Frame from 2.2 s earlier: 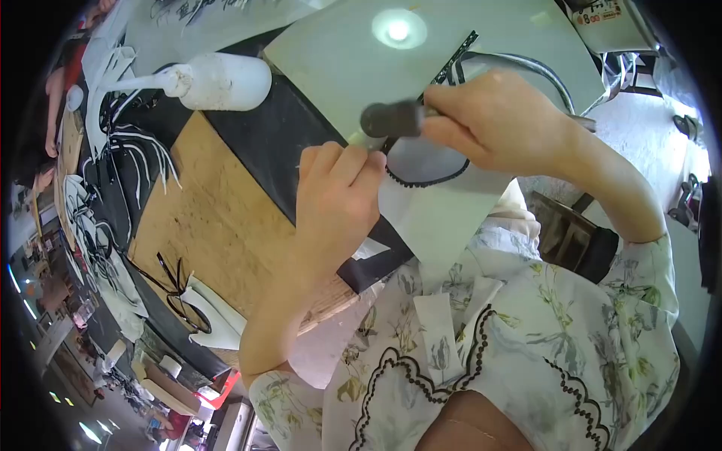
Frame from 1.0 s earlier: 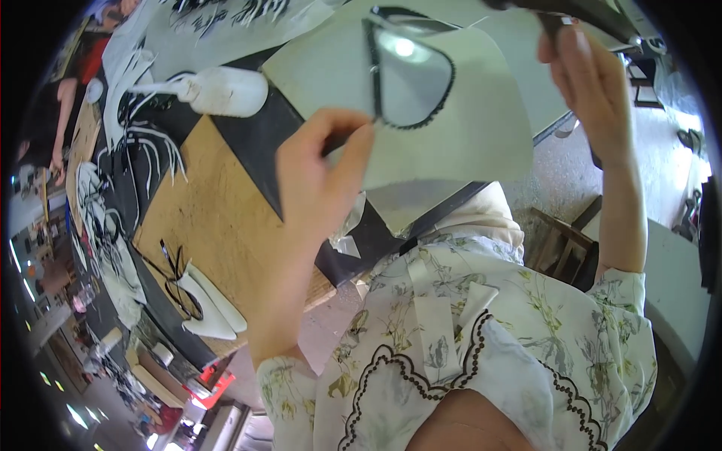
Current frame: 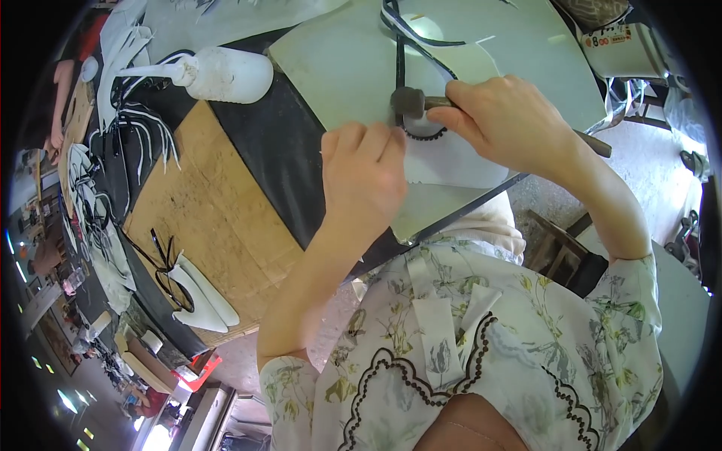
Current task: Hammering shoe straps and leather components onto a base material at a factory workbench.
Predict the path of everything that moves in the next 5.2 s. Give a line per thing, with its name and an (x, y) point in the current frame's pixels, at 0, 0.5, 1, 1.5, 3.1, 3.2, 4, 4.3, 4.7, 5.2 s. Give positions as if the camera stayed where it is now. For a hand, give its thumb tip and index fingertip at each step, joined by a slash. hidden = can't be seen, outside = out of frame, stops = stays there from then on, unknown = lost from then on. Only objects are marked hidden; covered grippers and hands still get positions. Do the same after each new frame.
wooden-handled cobbler's hammer: (433, 105) (426, 115) (430, 115) (427, 122) (433, 144) (436, 142) (421, 150) (429, 150) (440, 150) (436, 166)
white leather shoe upper with black straps: (438, 147) (437, 151) (437, 152) (437, 155) (455, 118) (457, 116) (456, 120) (454, 126) (459, 127) (458, 138)
left hand: (392, 148)/(399, 134) (382, 159)/(381, 140) (382, 155)/(383, 138) (386, 171)/(394, 148) (358, 163)/(368, 141) (358, 163)/(367, 142) (359, 163)/(359, 146) (365, 153)/(359, 139) (355, 150)/(350, 149) (370, 180)/(375, 162)
right hand: (432, 111)/(470, 114) (430, 130)/(468, 124) (435, 130)/(468, 118) (426, 128)/(468, 120) (424, 156)/(465, 155) (424, 153)/(466, 153) (410, 155)/(452, 157) (419, 160)/(460, 165) (428, 156)/(464, 164) (434, 175)/(467, 174)

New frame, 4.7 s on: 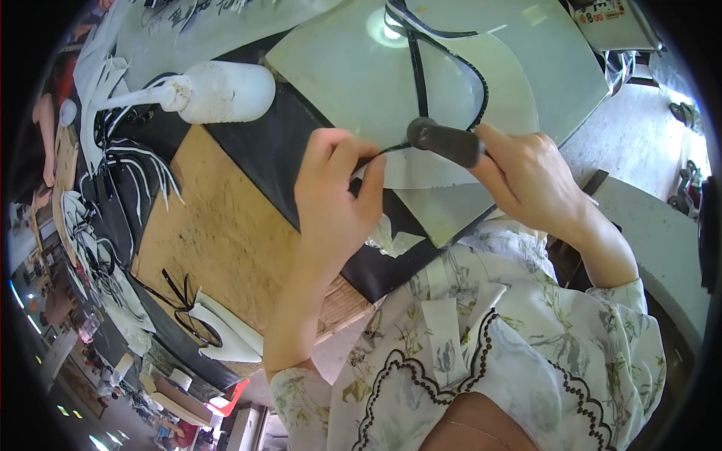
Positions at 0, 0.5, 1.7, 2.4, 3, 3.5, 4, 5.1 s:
wooden-handled cobbler's hammer: (467, 148) (466, 165) (455, 165) (449, 161) (450, 158) (442, 160) (439, 161) (431, 167)
white leather shoe upper with black straps: (483, 122) (482, 133) (480, 131) (479, 130) (484, 122) (479, 119) (479, 110) (481, 97)
left hand: (378, 157)/(374, 158) (397, 187)/(401, 168) (400, 199)/(400, 176) (396, 194)/(391, 179) (394, 192)/(397, 179) (390, 195)/(394, 180) (390, 199)/(385, 187) (387, 193)/(356, 182)
right hand: (459, 157)/(491, 159) (466, 175)/(496, 169) (458, 173)/(493, 167) (449, 179)/(484, 170) (444, 178)/(481, 167) (437, 178)/(476, 164) (436, 178)/(473, 157) (434, 179)/(468, 157)

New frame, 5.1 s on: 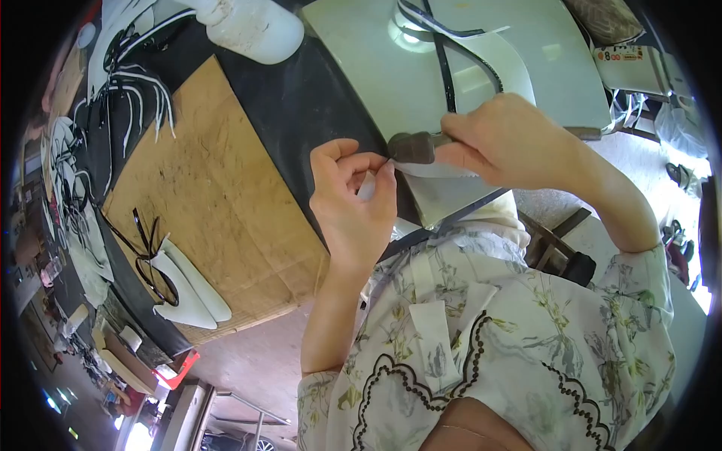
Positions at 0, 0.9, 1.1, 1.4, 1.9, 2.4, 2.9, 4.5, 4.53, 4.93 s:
wooden-handled cobbler's hammer: (435, 144) (473, 137) (472, 132) (489, 86) (462, 91) (514, 82) (518, 102) (452, 152) stops
white leather shoe upper with black straps: (494, 92) (496, 114) (495, 115) (460, 146) (452, 152) (474, 152) (481, 162) (466, 119) stops
left hand: (383, 166)/(356, 149) (391, 157)/(366, 139) (402, 156)/(383, 137) (396, 152)/(395, 141) (410, 128)/(411, 138) (408, 109)/(417, 116) (429, 146)/(433, 144) (379, 172)/(380, 170) (380, 171)/(380, 170) (382, 166)/(381, 162)
right hand: (437, 154)/(472, 143) (471, 148)/(499, 153) (470, 146)/(496, 156) (468, 118)/(477, 118) (451, 132)/(449, 108) (488, 133)/(488, 98) (496, 144)/(485, 107) (458, 174)/(479, 167) stops

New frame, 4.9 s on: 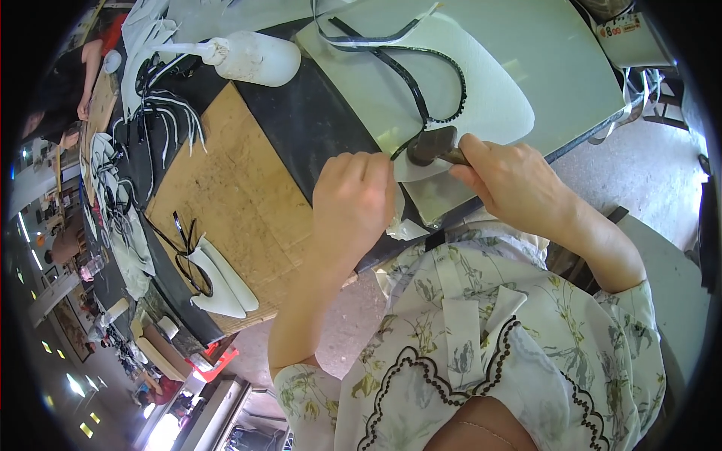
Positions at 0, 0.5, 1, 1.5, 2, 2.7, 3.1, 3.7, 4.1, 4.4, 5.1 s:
wooden-handled cobbler's hammer: (449, 151) (449, 135) (450, 130) (464, 125) (461, 124) (453, 134) (452, 122) (447, 132) (446, 132) (441, 135) (447, 134)
white leather shoe upper with black straps: (465, 117) (469, 110) (471, 105) (474, 99) (472, 95) (472, 103) (470, 92) (470, 98) stops
left hand: (384, 169)/(382, 166) (393, 155)/(385, 160) (389, 147)/(389, 149) (403, 155)/(400, 148) (408, 172)/(403, 153) (404, 176)/(394, 161) (400, 175)/(395, 161) (406, 172)/(398, 163) (411, 184)/(400, 163) (408, 174)/(399, 164) (407, 177)/(397, 171)
right hand: (456, 171)/(479, 162) (454, 157)/(476, 147) (454, 150)/(480, 143) (465, 148)/(489, 138) (454, 148)/(483, 136) (453, 158)/(476, 146) (443, 148)/(472, 136) (449, 153)/(473, 138) (446, 153)/(470, 138) (443, 152)/(468, 138) (443, 157)/(471, 143)

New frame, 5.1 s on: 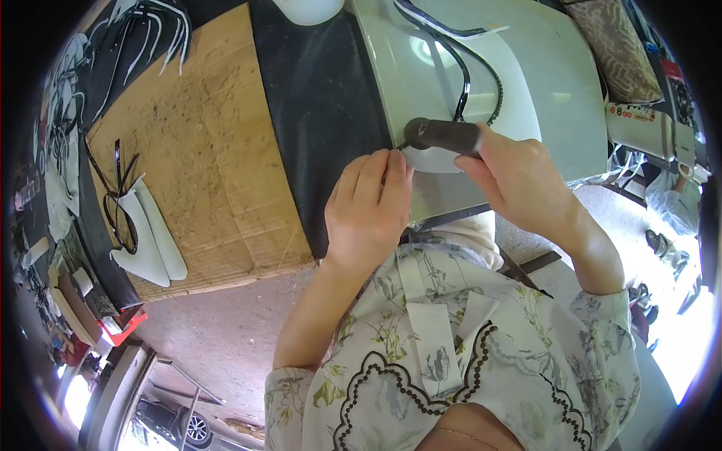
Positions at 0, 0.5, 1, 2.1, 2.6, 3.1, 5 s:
wooden-handled cobbler's hammer: (465, 140) (464, 141) (470, 130) (627, 119) (602, 176) (560, 142) (526, 158)
white leather shoe upper with black straps: (500, 120) (500, 117) (504, 112) (558, 168) (559, 239) (506, 188) (502, 194)
left hand: (403, 168)/(398, 159) (404, 166)/(380, 167) (401, 156)/(374, 146) (407, 84)/(401, 81) (539, 211)/(496, 200) (458, 230)/(443, 209) (465, 122)/(450, 81)
right hand: (455, 161)/(484, 157) (442, 164)/(469, 151) (464, 150)/(489, 145) (598, 126)/(606, 108) (551, 203)/(577, 190) (521, 152)/(540, 153) (516, 169)/(537, 181)

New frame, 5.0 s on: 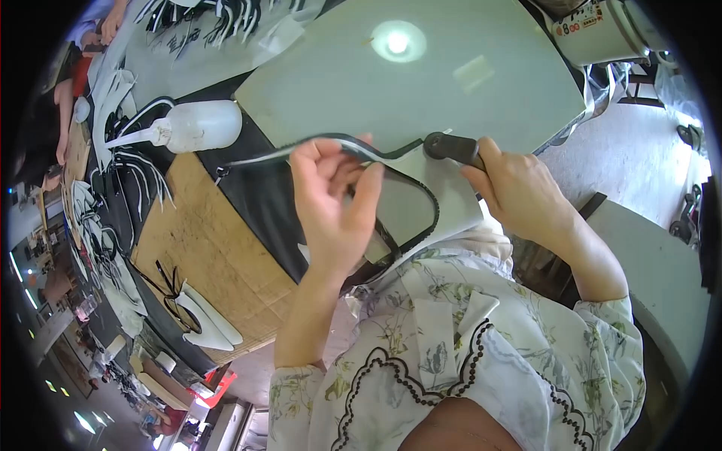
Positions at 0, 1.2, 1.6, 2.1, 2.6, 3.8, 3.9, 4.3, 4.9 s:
wooden-handled cobbler's hammer: (470, 152) (475, 150) (466, 159) (459, 156) (466, 153) (443, 170) (447, 171) (432, 167) (533, 138)
white leather shoe upper with black straps: (440, 212) (443, 207) (443, 207) (443, 208) (445, 205) (442, 208) (444, 210) (441, 211) (472, 192)
left hand: (376, 164)/(343, 137) (403, 179)/(416, 151) (404, 177)/(415, 153) (395, 180)/(414, 156) (384, 179)/(403, 160) (368, 175)/(379, 153) (369, 176)/(383, 159) (364, 187)/(374, 170) (380, 166)/(378, 162)
right hand: (462, 171)/(495, 168) (469, 167)/(498, 167) (464, 166)/(499, 165) (461, 175)/(493, 167) (468, 170)/(493, 164) (441, 185)/(472, 175) (443, 183)/(473, 175) (437, 183)/(466, 170) (494, 166)/(508, 152)

